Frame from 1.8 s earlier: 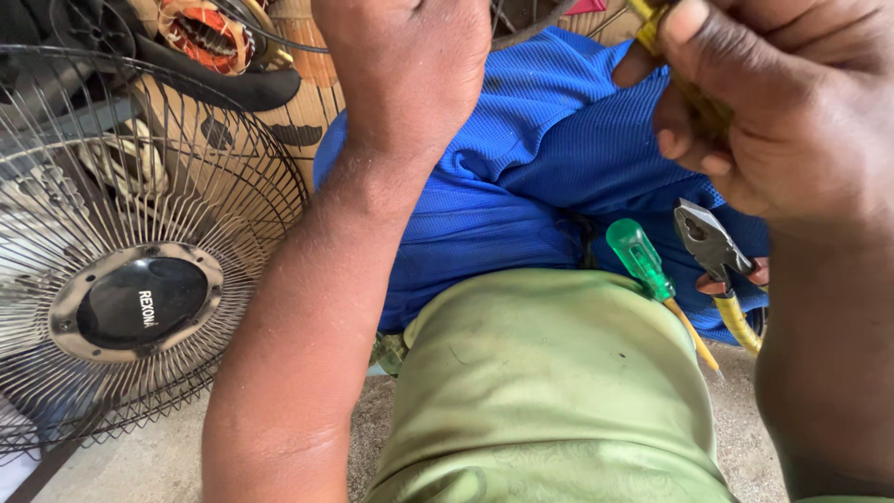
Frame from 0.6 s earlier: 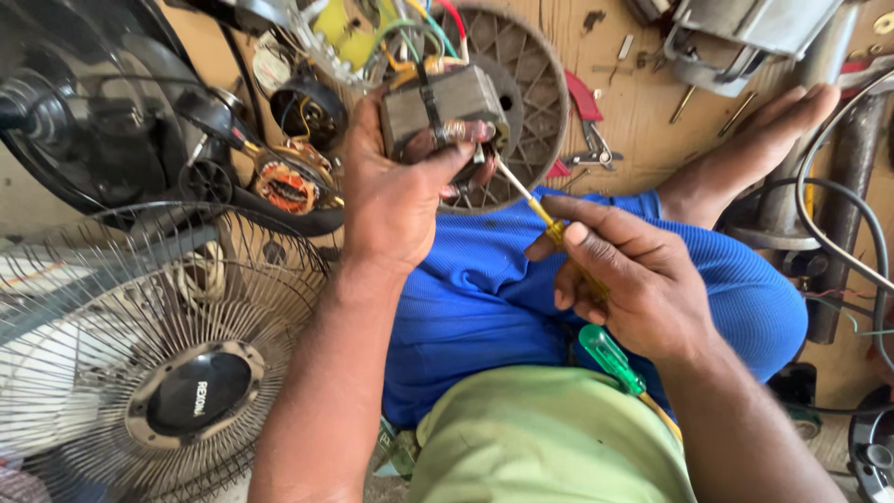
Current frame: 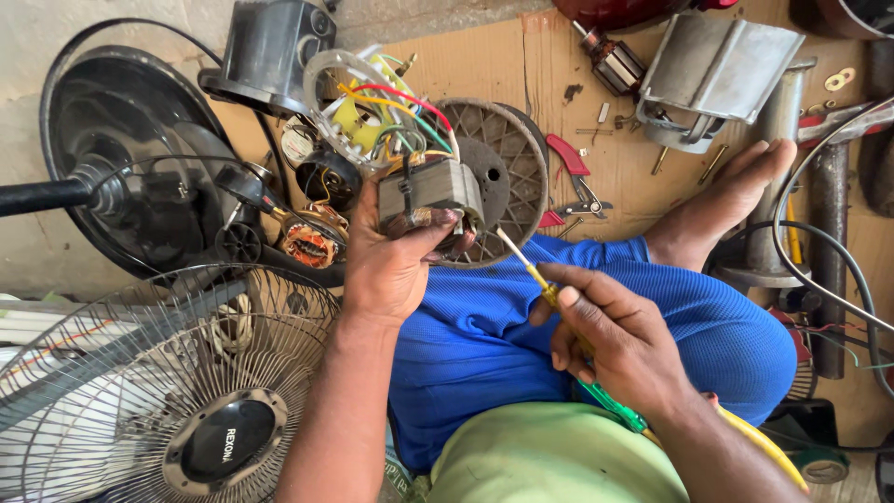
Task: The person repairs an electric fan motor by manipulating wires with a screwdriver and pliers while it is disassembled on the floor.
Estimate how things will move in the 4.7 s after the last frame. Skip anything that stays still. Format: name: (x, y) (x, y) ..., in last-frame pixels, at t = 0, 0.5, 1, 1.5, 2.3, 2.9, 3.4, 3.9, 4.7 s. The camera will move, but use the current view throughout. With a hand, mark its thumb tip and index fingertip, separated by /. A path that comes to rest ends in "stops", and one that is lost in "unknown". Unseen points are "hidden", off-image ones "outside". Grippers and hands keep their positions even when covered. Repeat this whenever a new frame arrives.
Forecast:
motor stator with bracket and coloured wires: (416, 168) (408, 169) (406, 168) (405, 162) (408, 161) (431, 167) (433, 174) (437, 176) (438, 165)
small yellow screwdriver: (549, 292) (527, 302) (531, 279) (504, 232) (514, 238) (562, 282) (555, 282) (548, 279) (544, 262)
left hand: (452, 218)/(424, 164) (440, 228)/(411, 165) (436, 221)/(412, 164) (430, 215)/(405, 156) (436, 210)/(411, 156) (480, 210)/(434, 160) (490, 218)/(438, 170) (494, 220)/(440, 172) (493, 209)/(437, 163)
right hand: (569, 294)/(541, 272) (549, 304)/(518, 284) (520, 293)/(522, 276) (454, 232)/(454, 223) (472, 239)/(460, 225) (561, 298)/(553, 269) (556, 295)/(546, 264) (553, 289)/(542, 263) (550, 267)/(541, 247)

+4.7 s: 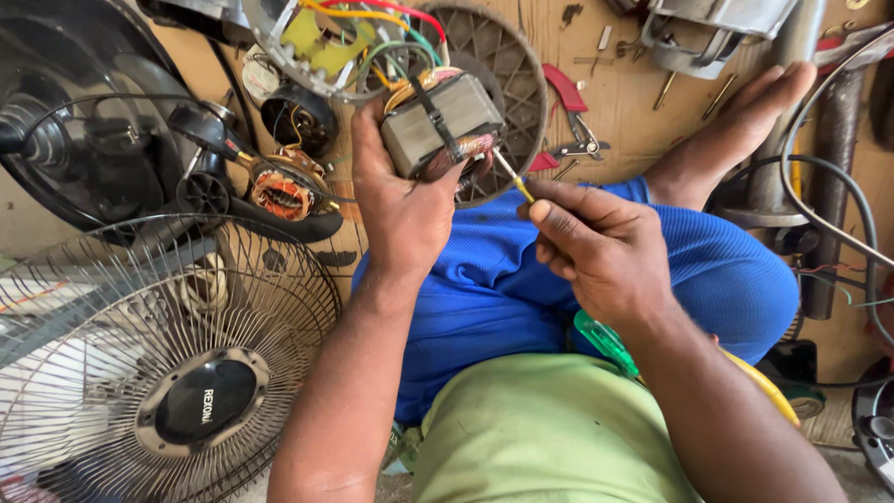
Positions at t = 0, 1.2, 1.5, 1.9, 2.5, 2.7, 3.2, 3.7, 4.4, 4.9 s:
motor stator with bracket and coloured wires: (419, 92) (450, 125) (453, 134) (450, 142) (464, 161) (463, 160) (422, 103) (404, 149) (406, 150) (403, 142)
small yellow screwdriver: (535, 204) (543, 195) (546, 199) (543, 193) (573, 216) (572, 212) (592, 217) (560, 242) (550, 240) (539, 227)
left hand: (482, 144)/(418, 91) (494, 129)/(439, 104) (488, 126)/(449, 113) (484, 132)/(454, 121) (487, 141)/(451, 140) (491, 138)/(474, 144) (474, 146)/(407, 109) (476, 196)/(403, 158) (478, 194)/(405, 161) (474, 189)/(398, 152)
right hand: (541, 209)/(532, 189) (548, 203)/(540, 173) (553, 207)/(542, 180) (548, 196)/(537, 175) (576, 224)/(577, 196) (579, 216)/(574, 193) (600, 229)/(587, 203) (572, 254)/(561, 237) (559, 250)/(547, 235) (552, 244)/(545, 221)

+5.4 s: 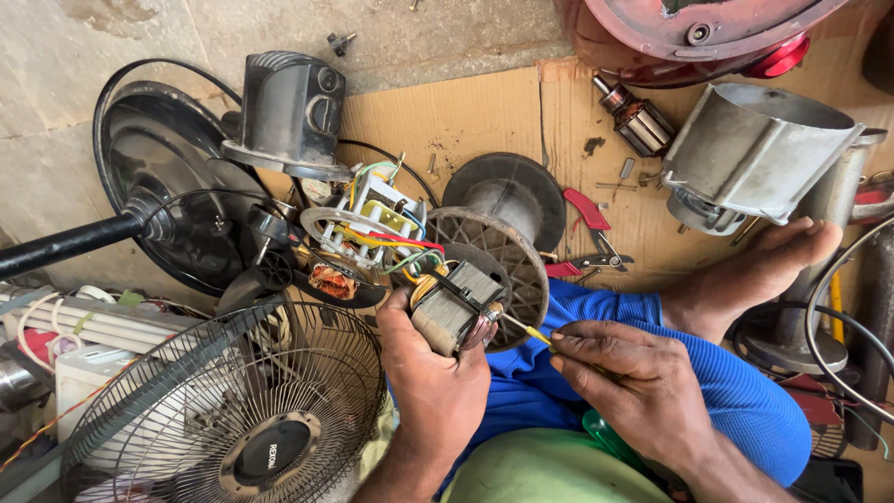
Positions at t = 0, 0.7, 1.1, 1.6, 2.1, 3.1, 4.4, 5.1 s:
motor stator with bracket and coloured wires: (427, 277) (424, 279) (415, 285) (406, 284) (411, 280) (381, 278) (490, 394) (495, 360)
small yellow screwdriver: (553, 345) (543, 349) (528, 352) (529, 353) (512, 339) (574, 322) (539, 419) (548, 468)
left hand: (486, 315)/(428, 286) (480, 316)/(426, 290) (465, 323)/(411, 294) (458, 316)/(404, 284) (461, 314)/(408, 283) (428, 315)/(383, 270) (403, 348)/(478, 343) (410, 336)/(460, 320)
right hand: (566, 369)/(561, 344) (553, 373)/(547, 348) (533, 377)/(532, 355) (538, 383)/(530, 354) (520, 374)/(505, 347) (577, 353)/(563, 298) (484, 456)/(467, 359) outside/(561, 465)

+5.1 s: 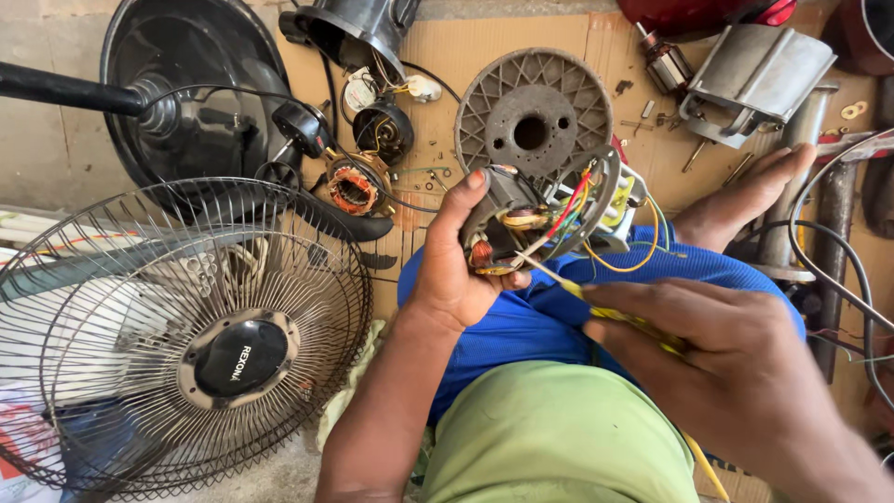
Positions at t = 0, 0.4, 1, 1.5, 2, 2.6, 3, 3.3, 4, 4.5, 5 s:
motor stator with bracket and coloured wires: (542, 217) (544, 215) (547, 209) (559, 219) (568, 191) (580, 147) (570, 158) (571, 157) (577, 162) stops
small yellow screwdriver: (594, 302) (567, 287) (550, 267) (543, 291) (544, 265) (566, 233) (566, 240) (577, 250) (577, 250) (593, 239) (583, 259)
left hand: (470, 177)/(510, 183) (470, 165)/(520, 191) (471, 163)/(526, 197) (478, 175)/(528, 198) (476, 155)/(529, 154) (495, 135)/(545, 158) (514, 200)/(500, 148) (512, 208)/(506, 160) (515, 211)/(510, 162) stops
right hand: (610, 339)/(606, 299) (556, 300)/(546, 266) (548, 282)/(529, 253) (535, 305)/(519, 280) (539, 280)/(528, 254) (567, 243)/(550, 209) (561, 256)/(551, 220) (571, 267)/(562, 232) (575, 272)/(559, 242) (590, 259)/(578, 233) (585, 274)/(569, 246)

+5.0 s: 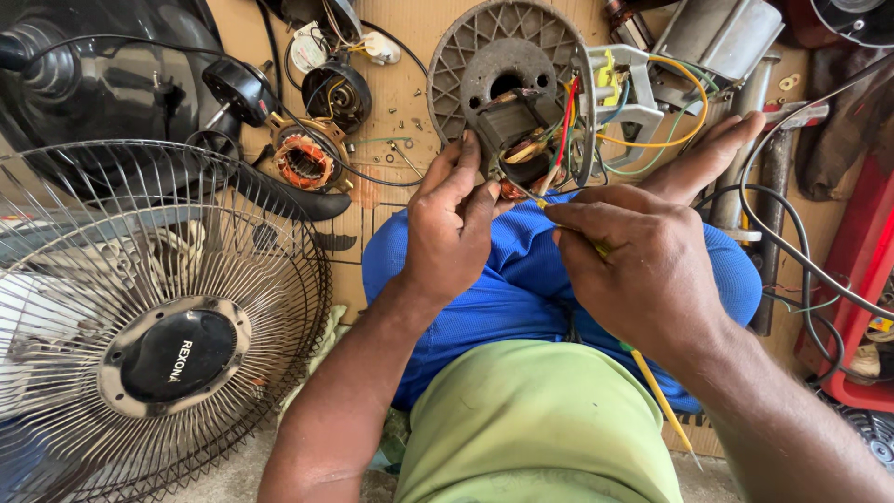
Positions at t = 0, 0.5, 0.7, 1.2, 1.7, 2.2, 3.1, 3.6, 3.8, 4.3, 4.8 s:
motor stator with bracket and coloured wires: (553, 123) (554, 125) (557, 124) (557, 126) (555, 131) (559, 147) (562, 159) (560, 158) (559, 159) stops
small yellow screwdriver: (566, 221) (568, 217) (568, 217) (557, 210) (558, 217) (553, 230) (562, 240) (559, 257) (558, 261) (549, 253) (549, 254)
left hand: (488, 185)/(481, 132) (489, 184)/(482, 133) (491, 183)/(486, 131) (491, 184)/(484, 131) (487, 192)/(478, 136) (485, 200)/(479, 146) (497, 209)/(484, 158) (496, 213)/(479, 161) (495, 215)/(478, 165) stops
right hand: (568, 236)/(551, 208) (572, 237)/(552, 215) (568, 233)/(548, 213) (557, 221)/(543, 198) (557, 222)/(551, 201) (558, 236)/(545, 223) (574, 239)/(556, 243) (566, 266)/(556, 247) (563, 269)/(554, 249) (560, 255)/(545, 242) (567, 245)/(547, 244)

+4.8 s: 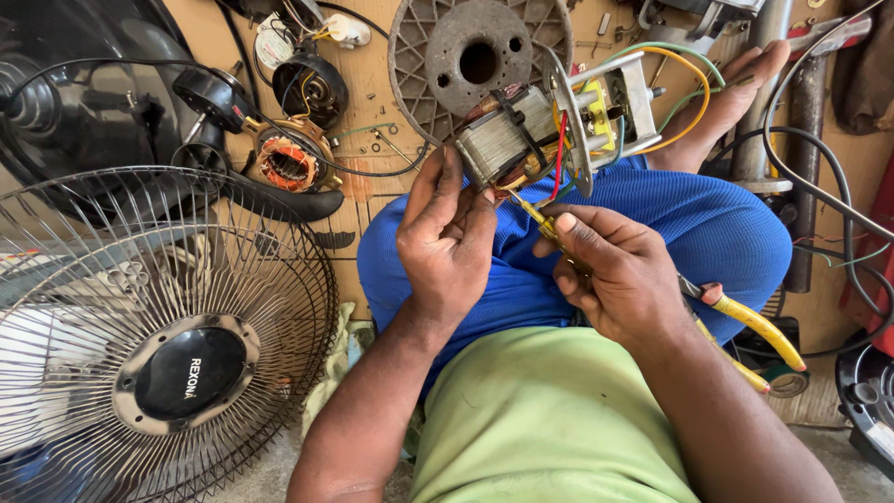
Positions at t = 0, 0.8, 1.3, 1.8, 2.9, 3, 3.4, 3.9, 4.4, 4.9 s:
motor stator with bracket and coloured wires: (542, 129) (533, 132) (466, 129) (484, 92) (529, 71) (529, 70) (530, 72) (532, 75) (534, 75) (523, 86)
small yellow screwdriver: (550, 231) (553, 240) (513, 242) (481, 199) (541, 140) (543, 137) (555, 146) (557, 136) (559, 130) (547, 151)
left hand: (484, 197)/(456, 147) (479, 197)/(444, 150) (457, 153)/(418, 128) (442, 142)/(410, 103) (471, 150)/(463, 92) (472, 150)/(463, 93) (472, 155)/(453, 95) (474, 160)/(459, 100) (489, 150)/(459, 101) (471, 165)/(443, 111)
right hand: (568, 220)/(548, 220) (561, 251)/(548, 230) (480, 261)/(487, 242) (475, 204)/(470, 153) (502, 129)/(506, 130) (504, 128)/(509, 132) (506, 135)/(504, 128) (500, 139)/(503, 135) (513, 131)/(509, 138) (503, 145)/(497, 148)

